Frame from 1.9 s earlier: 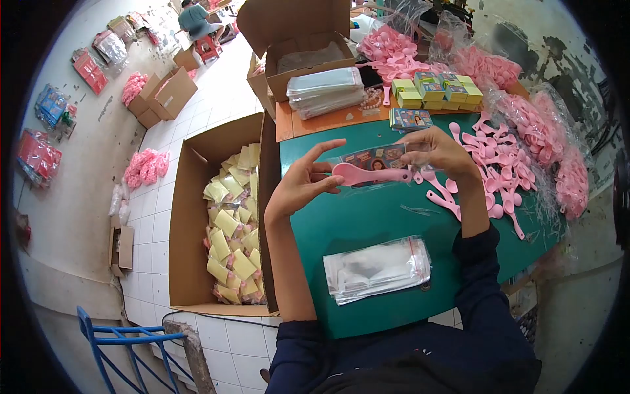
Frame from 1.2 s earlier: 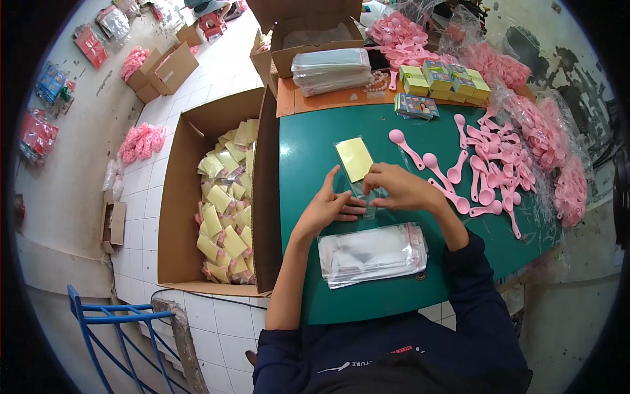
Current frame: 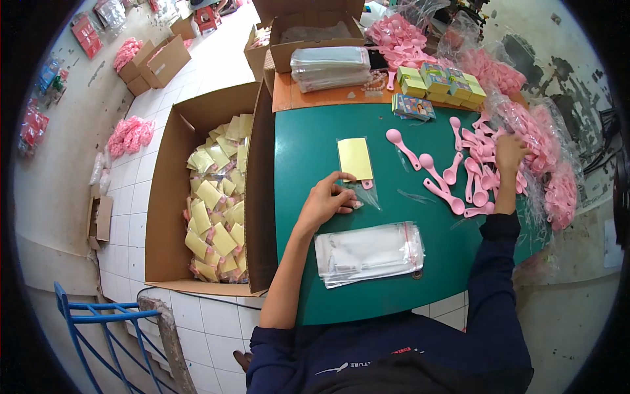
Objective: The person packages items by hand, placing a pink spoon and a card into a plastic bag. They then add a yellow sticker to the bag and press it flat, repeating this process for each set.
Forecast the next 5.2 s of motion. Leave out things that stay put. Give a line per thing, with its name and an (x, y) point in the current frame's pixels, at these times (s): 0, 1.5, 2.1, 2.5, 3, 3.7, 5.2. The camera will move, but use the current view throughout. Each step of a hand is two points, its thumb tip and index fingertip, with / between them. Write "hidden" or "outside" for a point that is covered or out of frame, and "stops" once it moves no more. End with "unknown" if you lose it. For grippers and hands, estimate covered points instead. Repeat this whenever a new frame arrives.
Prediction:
clear plastic bag: (358, 171) (359, 161) (349, 124) stops
picture card with yellow back: (354, 159) (357, 159) (348, 122) stops
clear plastic bag: hidden hidden hidden (381, 244) (377, 201) (374, 192) (328, 154)
pink spoon: (403, 149) (403, 149) (412, 148) (418, 144) (420, 163) (416, 173) (320, 164)
left hand: (352, 192)/(352, 179) (350, 183)/(342, 173) (383, 231)/(381, 213) (386, 227)/(381, 216) (373, 192)/(366, 185) (376, 181)/(373, 169) (334, 102)/(366, 105)
right hand: (486, 136)/(484, 128) (373, 174)/(375, 169) (424, 164)/(424, 153) (423, 160)/(426, 157) (436, 152)/(433, 153) (417, 160)/(416, 154) (423, 94)/(434, 96)

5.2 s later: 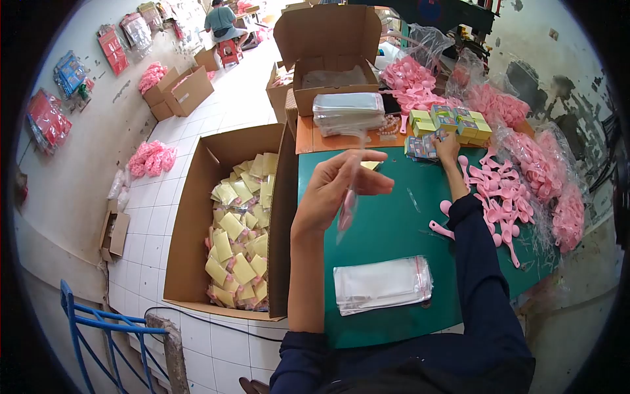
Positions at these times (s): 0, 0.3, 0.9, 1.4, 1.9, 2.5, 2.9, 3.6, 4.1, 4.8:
clear plastic bag: (348, 197) (369, 195) (380, 209) (381, 214) (389, 216) (396, 200) (390, 224) (377, 242) (377, 252) (380, 253)
pink spoon: (348, 208) (359, 212) (372, 219) (377, 221) (383, 224) (395, 209) hidden hidden (387, 271) (392, 268)
picture card with yellow back: (423, 147) (423, 146) (426, 166) (420, 187) (407, 200) (393, 193) (381, 210) (374, 238) (373, 245) (377, 250)
left hand: (354, 155)/(380, 156) (370, 167)/(384, 174) (389, 180)/(396, 190) (398, 186)/(404, 193) (407, 196)/(401, 177) (375, 204)/(374, 161) (370, 238)/(354, 216) (364, 276)/(349, 246) (363, 281)/(381, 268) (369, 276)/(365, 275)
right hand: (433, 136)/(443, 136) (431, 144)/(437, 140) (427, 165)/(435, 154) (419, 192)/(422, 177) (417, 205)/(420, 194) (421, 196)/(424, 196) (397, 242)/(395, 229) (369, 292)/(373, 284) (491, 227)/(490, 207) (398, 274)/(404, 266)

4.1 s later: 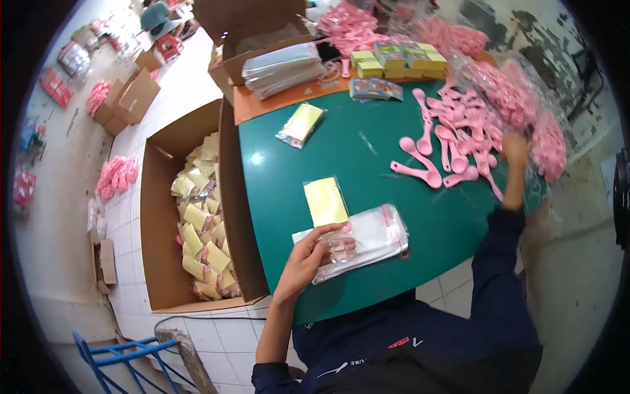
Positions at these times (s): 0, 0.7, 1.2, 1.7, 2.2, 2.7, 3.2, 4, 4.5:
clear plastic bag: (328, 209) (332, 207) (328, 203) (326, 203) (293, 130) (287, 128) stops
pink spoon: (345, 228) (349, 224) (348, 222) (347, 222) (311, 143) (308, 137) stops
picture card with yellow back: (325, 202) (330, 204) (326, 201) (325, 201) (288, 126) stops
clear plastic bag: hidden hidden hidden hidden hidden (353, 238) (355, 234) (348, 219) (347, 220)
pink spoon: (416, 173) (416, 173) (416, 173) (416, 173) (397, 167) (413, 164) (399, 193) (389, 169) (381, 173)
left hand: (324, 244)/(341, 225) (330, 237)/(325, 236) (330, 232)/(322, 232) (325, 227)/(315, 206) (318, 156)/(307, 131) (362, 228)/(359, 213) (356, 214)/(351, 209) (347, 201)/(345, 189) (349, 201)/(349, 187)
right hand: (462, 159)/(457, 137) (360, 229)/(365, 218) (352, 212)/(357, 211) (347, 214)/(341, 196) (401, 170)/(397, 156) (428, 141)/(431, 131) (404, 166)/(405, 161) (417, 145)/(423, 142) (411, 152)/(417, 147)

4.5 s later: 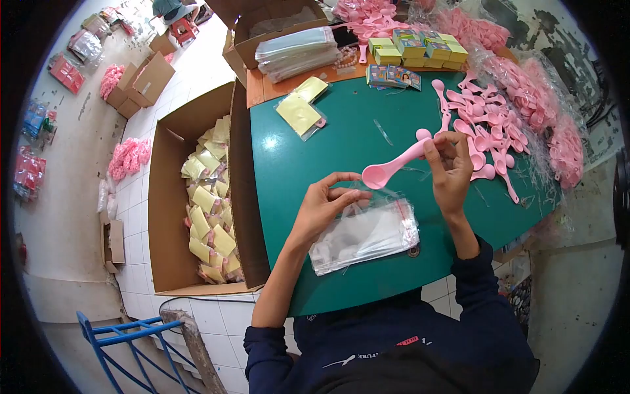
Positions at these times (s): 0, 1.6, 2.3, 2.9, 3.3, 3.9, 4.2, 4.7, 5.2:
clear plastic bag: (356, 212) (351, 220) (295, 149) (302, 122) (323, 142) (355, 123) (358, 125) (340, 194) (349, 213)
pink spoon: (394, 164) (387, 179) (286, 157) (282, 133) (309, 148) (350, 130) (345, 128) (354, 184) (359, 221)
picture card with yellow back: hidden hidden hidden (395, 68) (374, 116) (360, 116) (359, 112) (322, 187) (338, 198)
left hand: (360, 191)/(360, 177) (361, 195)/(372, 202) (261, 125)/(296, 116) (290, 91)/(313, 101) (333, 112)/(343, 118) (329, 131)/(326, 86) (320, 125)/(312, 76) (322, 196)/(322, 179) (328, 206)/(333, 188)
right hand: (428, 144)/(434, 140) (407, 157)/(415, 150) (436, 69)/(441, 69) (407, 69)/(404, 55) (387, 105)/(373, 90) (375, 116)/(390, 108) (383, 114)/(389, 111) (352, 203)/(349, 178) (352, 192)/(347, 186)

